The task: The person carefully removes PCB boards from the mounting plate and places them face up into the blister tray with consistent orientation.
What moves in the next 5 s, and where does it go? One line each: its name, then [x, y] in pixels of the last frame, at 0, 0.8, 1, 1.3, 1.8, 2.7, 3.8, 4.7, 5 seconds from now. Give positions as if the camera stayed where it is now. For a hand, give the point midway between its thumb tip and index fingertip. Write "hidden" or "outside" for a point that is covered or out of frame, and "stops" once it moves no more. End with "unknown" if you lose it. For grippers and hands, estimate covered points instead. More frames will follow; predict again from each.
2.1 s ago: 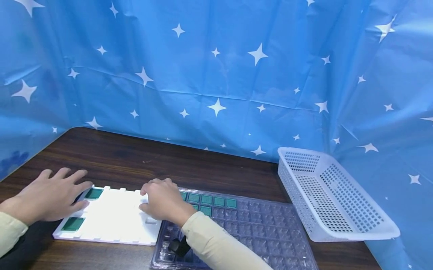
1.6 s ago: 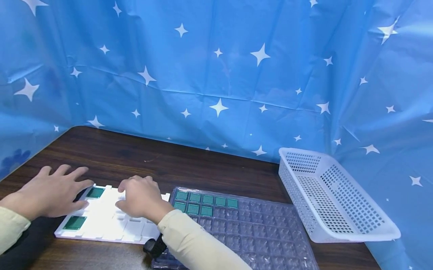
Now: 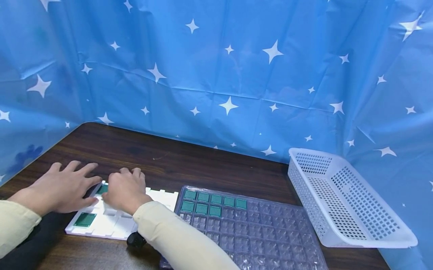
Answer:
small green square PCB: [104, 189] [101, 189] [100, 189] [102, 190] [107, 188] [139, 193] [171, 200] [198, 202] [204, 203]
right hand: [106, 188] [106, 188] [105, 187] [107, 188] [111, 189] [138, 188] [166, 193] [186, 196] [193, 197]

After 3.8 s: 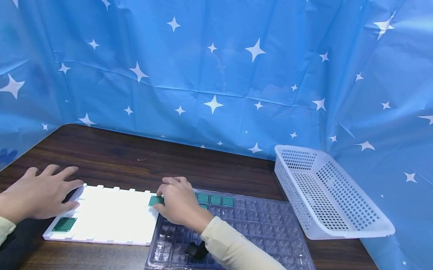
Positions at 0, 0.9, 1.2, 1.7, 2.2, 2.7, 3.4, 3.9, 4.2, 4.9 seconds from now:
small green square PCB: [156, 201] [185, 202] [190, 203] [203, 204] [209, 206] [215, 207] [215, 210] stops
right hand: [151, 195] [172, 197] [179, 197] [190, 198] unknown

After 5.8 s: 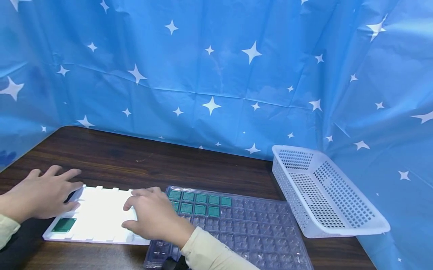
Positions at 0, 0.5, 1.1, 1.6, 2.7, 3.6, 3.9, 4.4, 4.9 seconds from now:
small green square PCB: [64, 224] [64, 224] [64, 224] [64, 224] [64, 224] [61, 225] [61, 224] [78, 220] [95, 214]
right hand: [122, 210] [96, 217] [84, 218] [75, 219] [66, 219] [69, 219] [69, 219] [85, 215] [98, 209]

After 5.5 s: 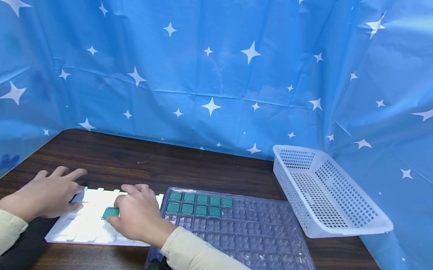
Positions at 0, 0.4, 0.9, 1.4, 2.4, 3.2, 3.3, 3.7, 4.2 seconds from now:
small green square PCB: [111, 214] [124, 213] [135, 214] [148, 214] [176, 212] [204, 206] [207, 206] [217, 206] [225, 208]
right hand: [111, 207] [123, 206] [132, 207] [145, 207] [170, 205] [194, 200] [197, 199] [206, 199] [213, 200]

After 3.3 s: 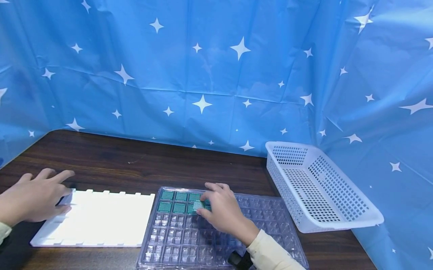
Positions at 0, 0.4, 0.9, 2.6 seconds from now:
small green square PCB: [200, 205] [210, 205] [218, 207] hidden
right hand: [189, 199] [198, 198] [206, 199] unknown

